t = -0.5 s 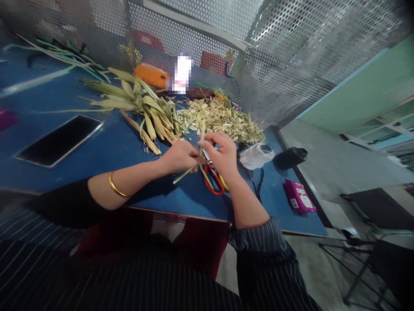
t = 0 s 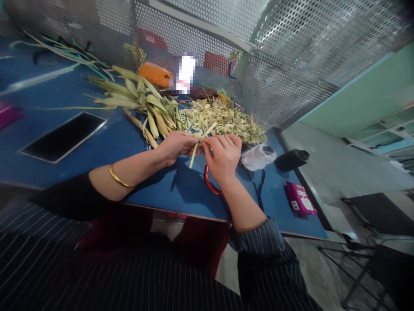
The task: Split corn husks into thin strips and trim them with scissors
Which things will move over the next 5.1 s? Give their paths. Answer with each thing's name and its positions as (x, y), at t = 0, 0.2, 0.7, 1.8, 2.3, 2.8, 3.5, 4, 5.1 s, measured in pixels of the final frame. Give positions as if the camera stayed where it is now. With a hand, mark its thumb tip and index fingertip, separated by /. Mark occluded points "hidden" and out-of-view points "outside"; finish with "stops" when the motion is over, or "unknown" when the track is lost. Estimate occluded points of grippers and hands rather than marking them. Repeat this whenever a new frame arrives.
knotted corn husk strips: (199, 142) (199, 141) (198, 138) (198, 141) (203, 144) (201, 139) (202, 138) (201, 142) (205, 157)
left hand: (200, 143)/(200, 145) (201, 140)/(201, 142) (203, 141)/(203, 142) (201, 142)/(195, 135) (207, 149)/(200, 145) (201, 139)/(194, 138) (202, 143)/(195, 138) (202, 145)/(199, 141) (201, 162)/(206, 162)
right hand: (205, 143)/(202, 144) (204, 143)/(202, 144) (197, 149)/(192, 150) (204, 142)/(199, 141) (208, 138)/(210, 146) (209, 142)/(204, 143) (212, 135)/(209, 137) (206, 144)/(207, 149) (211, 139)/(211, 145)

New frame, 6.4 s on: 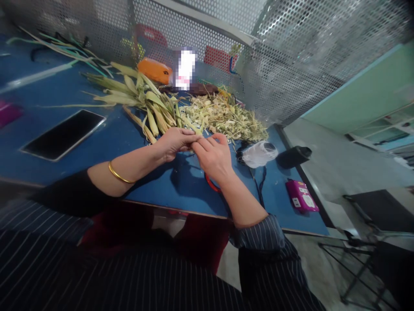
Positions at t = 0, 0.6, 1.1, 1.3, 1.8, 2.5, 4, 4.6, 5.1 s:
knotted corn husk strips: (199, 134) (196, 133) (202, 139) (202, 145) (201, 149) (206, 147) (198, 134) (206, 129) (197, 133)
left hand: (203, 140)/(199, 141) (201, 128)/(199, 131) (206, 137)/(202, 139) (209, 143)/(203, 148) (207, 151)/(204, 152) (210, 147)/(203, 155) (200, 137)/(198, 129) (204, 123)/(206, 125) (198, 133)/(200, 130)
right hand: (195, 148)/(192, 151) (205, 137)/(205, 138) (213, 129)/(208, 138) (208, 133)/(208, 140) (215, 131)/(213, 133) (214, 130)/(210, 136) (198, 148)/(193, 152) (218, 132)/(211, 148) (198, 148)/(193, 151)

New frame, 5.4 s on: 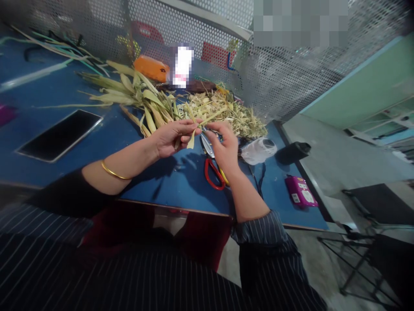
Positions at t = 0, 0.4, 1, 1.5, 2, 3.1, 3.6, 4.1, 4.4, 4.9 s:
knotted corn husk strips: (197, 127) (197, 131) (198, 137) (197, 137) (198, 147) (196, 133) (200, 137) (196, 134) (194, 137) (204, 138)
left hand: (199, 128)/(202, 122) (197, 132)/(199, 126) (201, 135)/(201, 133) (200, 133)/(198, 133) (205, 144)/(204, 147) (201, 139)/(199, 138) (201, 136)/(205, 134) (195, 132)/(194, 130) (198, 136)/(193, 136) (206, 142)/(204, 144)
right hand: (211, 131)/(208, 130) (199, 139)/(201, 150) (200, 140)/(200, 149) (197, 139)/(196, 145) (212, 130)/(210, 131) (194, 147)/(187, 145) (206, 137)/(205, 139) (205, 137)/(201, 130) (199, 143)/(195, 144) (207, 136)/(212, 145)

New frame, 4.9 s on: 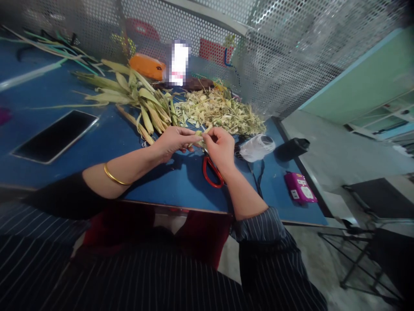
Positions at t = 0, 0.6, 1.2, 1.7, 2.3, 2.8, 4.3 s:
knotted corn husk strips: (201, 136) (194, 134) (196, 132) (196, 136) (197, 138) (199, 147) (198, 136)
left hand: (203, 140)/(201, 142) (197, 130)/(192, 132) (199, 133)/(190, 130) (200, 137)/(193, 134) (199, 142)/(195, 137) (200, 151)/(201, 154) (199, 137)/(196, 138)
right hand: (204, 134)/(209, 142) (196, 140)/(196, 141) (203, 131)/(203, 133) (201, 135)/(202, 136) (199, 138)/(201, 140) (202, 136)/(203, 138) (187, 149)/(186, 152)

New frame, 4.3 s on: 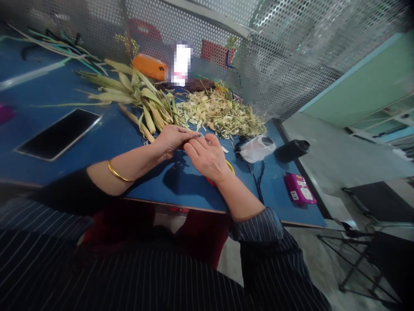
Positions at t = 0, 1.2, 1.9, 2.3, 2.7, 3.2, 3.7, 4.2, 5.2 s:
knotted corn husk strips: (199, 136) (192, 131) (198, 143) (200, 145) (199, 144) (203, 145) (195, 136) (192, 133) (196, 136)
left hand: (201, 137)/(197, 138) (200, 132)/(197, 128) (207, 141)/(199, 148) (206, 146)/(204, 150) (206, 150)/(197, 157) (207, 141)/(204, 148) (201, 133)/(202, 127) (197, 131)/(197, 127) (200, 127)/(198, 135)
right hand: (189, 149)/(187, 151) (199, 136)/(202, 147) (204, 130)/(207, 137) (211, 129)/(212, 138) (198, 137)/(199, 141) (214, 126)/(212, 130) (193, 140)/(193, 151) (199, 135)/(200, 144) (207, 127)/(205, 138)

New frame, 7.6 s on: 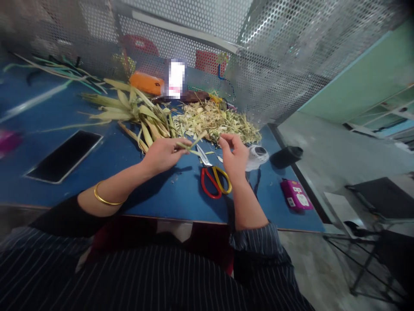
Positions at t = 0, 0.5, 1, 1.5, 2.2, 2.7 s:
knotted corn husk strips: (191, 149) (182, 162) stops
left hand: (188, 151)/(192, 145) (177, 159)/(188, 152) (113, 112)/(110, 112) (118, 107)/(120, 105) (168, 128)/(176, 129) (175, 140)/(173, 141)
right hand: (221, 140)/(219, 138) (195, 161)/(193, 158) (194, 161)/(194, 160) (193, 162)/(192, 161) (189, 166)/(191, 167) (188, 167)/(191, 167)

